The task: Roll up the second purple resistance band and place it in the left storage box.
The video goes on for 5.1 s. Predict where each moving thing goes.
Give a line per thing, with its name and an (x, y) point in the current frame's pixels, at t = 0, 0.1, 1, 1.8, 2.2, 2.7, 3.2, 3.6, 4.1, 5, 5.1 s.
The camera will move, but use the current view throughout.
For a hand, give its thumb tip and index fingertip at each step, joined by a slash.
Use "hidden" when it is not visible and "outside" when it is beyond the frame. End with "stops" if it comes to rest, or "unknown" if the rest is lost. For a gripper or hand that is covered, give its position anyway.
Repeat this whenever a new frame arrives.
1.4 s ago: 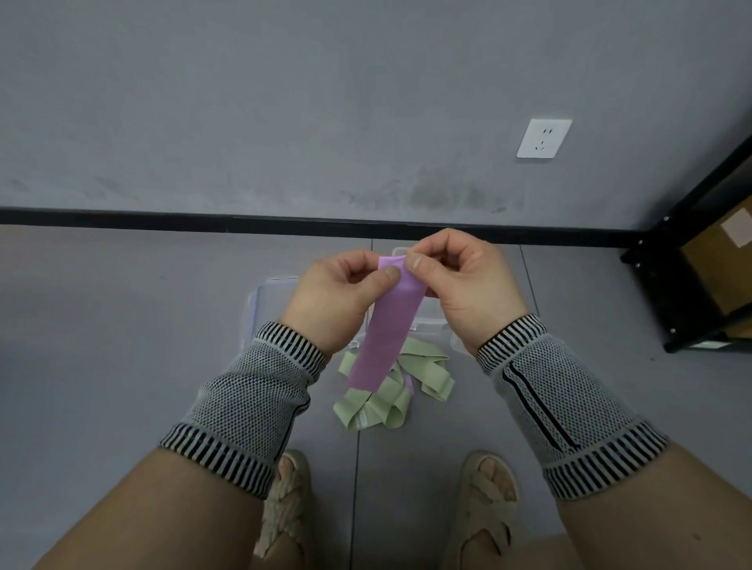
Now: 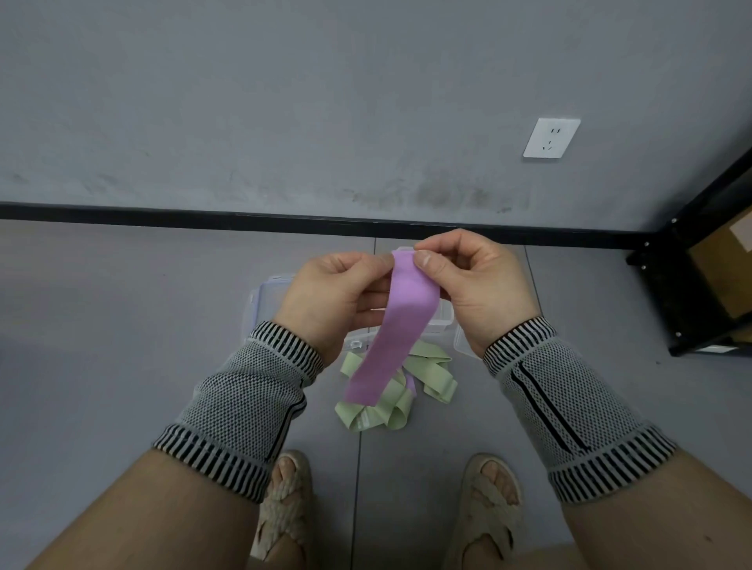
purple resistance band: (401, 320) (403, 317) (409, 296) (396, 316) (394, 328) (390, 326) (393, 327) (397, 322) (400, 323) (389, 320) (382, 317)
left hand: (393, 258)/(406, 270) (392, 256)/(404, 270) (376, 251)/(387, 263) (392, 267)/(396, 276) (393, 272)/(400, 280) (386, 266)/(388, 278) (390, 267)/(391, 275) (392, 277)/(395, 272) (396, 274)/(398, 270) (396, 268)/(390, 264) (390, 268)/(388, 262)
right hand: (415, 256)/(416, 250) (414, 256)/(415, 250) (415, 259)/(412, 256) (407, 269)/(405, 260) (412, 277)/(399, 273) (408, 261)/(399, 260) (404, 266)/(405, 270) (404, 276)/(410, 270) (401, 273)/(405, 266) (404, 270)/(408, 263) (402, 271)/(407, 260)

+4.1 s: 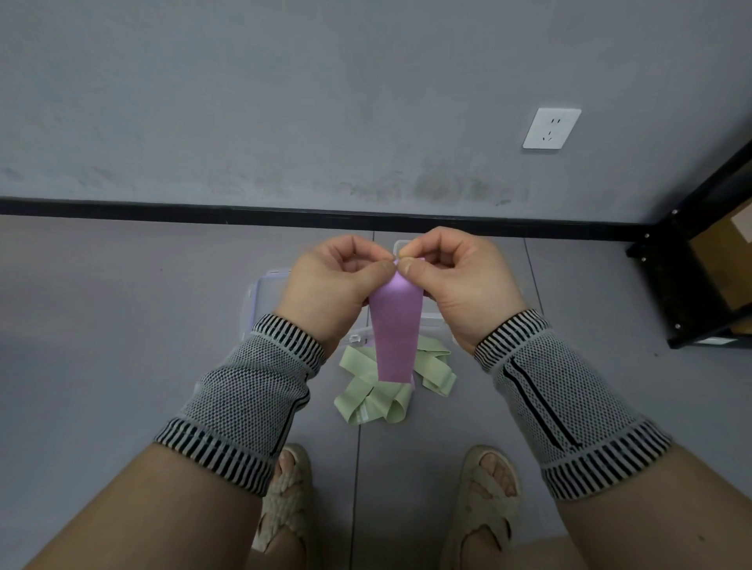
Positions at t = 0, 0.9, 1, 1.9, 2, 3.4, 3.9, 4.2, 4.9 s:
purple resistance band: (396, 317) (384, 314) (378, 312) (378, 303) (381, 303) (388, 303) (378, 291) (393, 296) (382, 293)
left hand: (392, 267)/(393, 264) (391, 261)/(385, 257) (386, 261)/(383, 255) (374, 259)/(376, 249) (379, 260)/(376, 244) (379, 253)/(377, 247) (375, 254)/(369, 240) (378, 260)/(383, 237) (370, 253)/(380, 240)
right hand: (396, 266)/(400, 259) (400, 263)/(404, 256) (398, 265)/(402, 254) (397, 254)/(397, 250) (399, 253)/(400, 253) (400, 254)/(406, 248) (400, 253)/(401, 246) (407, 251)/(411, 242) (401, 251)/(400, 235)

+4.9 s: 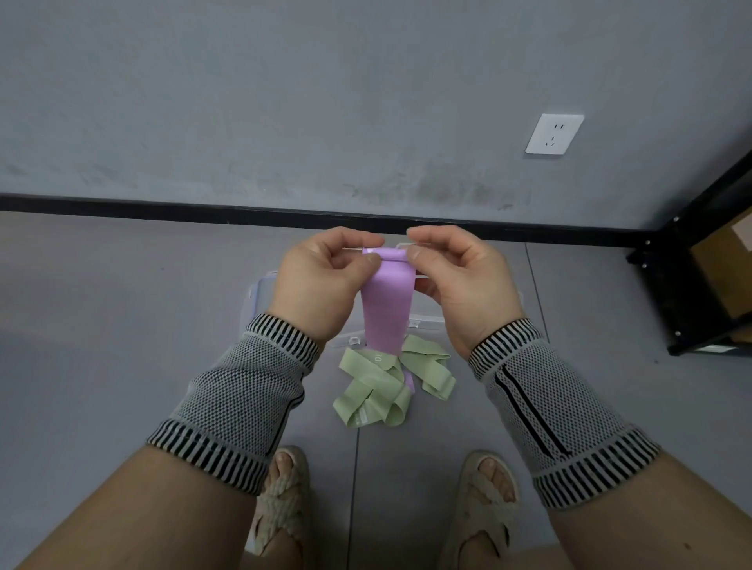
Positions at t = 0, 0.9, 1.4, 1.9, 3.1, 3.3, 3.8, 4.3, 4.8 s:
purple resistance band: (387, 296) (382, 305) (379, 302) (375, 296) (370, 281) (365, 275) (366, 285) (362, 278) (363, 279)
left hand: (375, 256)/(385, 243) (379, 257)/(389, 245) (383, 259)/(374, 257) (384, 257)/(385, 254) (391, 258)/(385, 247) (380, 251)/(379, 244) (384, 264)/(373, 245) (374, 255)/(359, 241) (376, 255)/(372, 245)
right hand: (406, 255)/(405, 239) (399, 265)/(400, 257) (399, 266)/(402, 266) (388, 279)/(399, 271) (381, 283)/(399, 277) (376, 293)/(391, 266) (377, 312)/(372, 256) (374, 304)/(370, 252) (377, 290)/(369, 270)

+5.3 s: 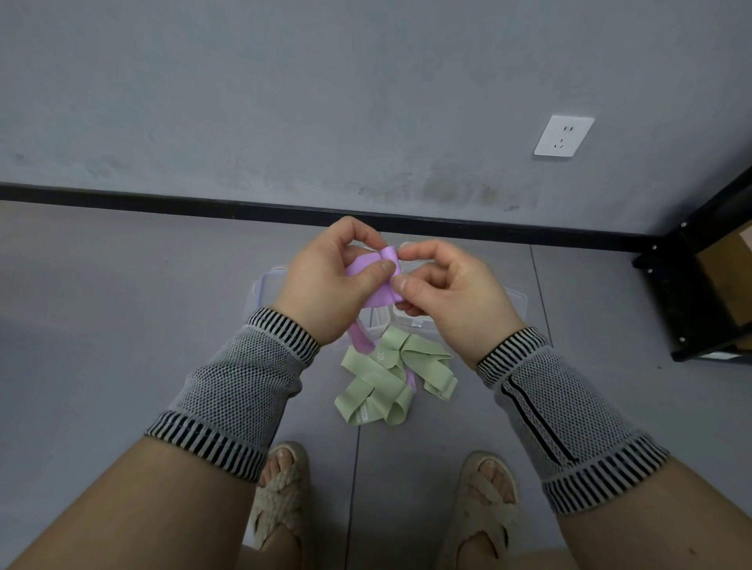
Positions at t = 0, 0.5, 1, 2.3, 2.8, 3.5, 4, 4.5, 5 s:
purple resistance band: (376, 281) (380, 282) (378, 287) (381, 295) (382, 294) (381, 295) (371, 285) (366, 289) (380, 300)
left hand: (394, 261)/(385, 251) (380, 260)/(383, 247) (393, 258)/(393, 250) (393, 259)/(396, 253) (381, 268)/(385, 252) (387, 258)/(394, 248) (377, 247)/(373, 246) (376, 244)/(380, 243) (390, 262)/(389, 259)

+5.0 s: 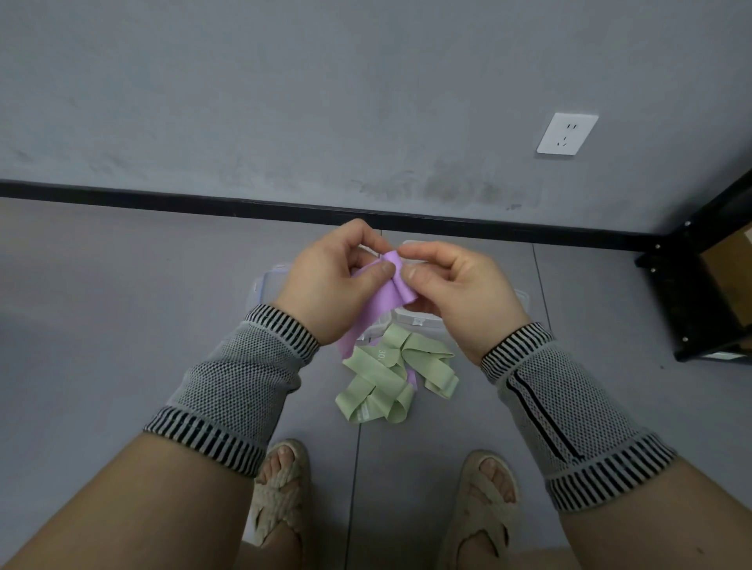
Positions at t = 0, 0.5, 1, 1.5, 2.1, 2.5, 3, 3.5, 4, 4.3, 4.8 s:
left hand: (390, 260)/(389, 256) (378, 275)/(380, 256) (385, 266)/(403, 245) (396, 257)/(406, 254) (387, 256)/(395, 240) (388, 249)/(388, 247) (385, 249)/(381, 243) (390, 254)/(388, 248) (383, 262)/(389, 241) (394, 256)/(397, 244) (393, 254)/(389, 242)
right hand: (398, 268)/(394, 251) (416, 270)/(405, 251) (402, 271)/(415, 251) (390, 283)/(412, 275) (394, 268)/(414, 268) (407, 268)/(412, 259) (400, 270)/(398, 251) (398, 270)/(391, 251) (405, 261)/(399, 247) (392, 269)/(399, 251) (401, 262)/(397, 248)

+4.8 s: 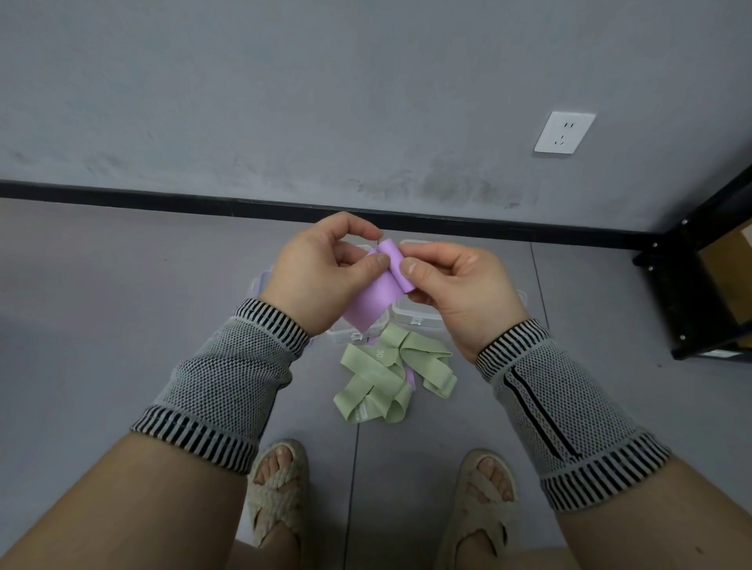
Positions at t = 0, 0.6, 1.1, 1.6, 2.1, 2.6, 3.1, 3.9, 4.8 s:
purple resistance band: (380, 286) (377, 285) (380, 282) (375, 275) (381, 271) (375, 271) (371, 266) (373, 267) (374, 257)
left hand: (390, 254)/(386, 242) (390, 253)/(390, 244) (387, 252)/(391, 240) (389, 250)/(385, 237) (379, 258)/(376, 232) (389, 253)/(384, 240) (386, 252)/(387, 238) (380, 260)/(369, 206) (389, 251)/(371, 218)
right hand: (398, 262)/(394, 248) (390, 266)/(396, 250) (399, 267)/(397, 248) (396, 261)/(396, 248) (411, 260)/(405, 241) (390, 265)/(400, 247) (389, 272)/(396, 248) (380, 294)/(385, 238) (373, 289)/(389, 218)

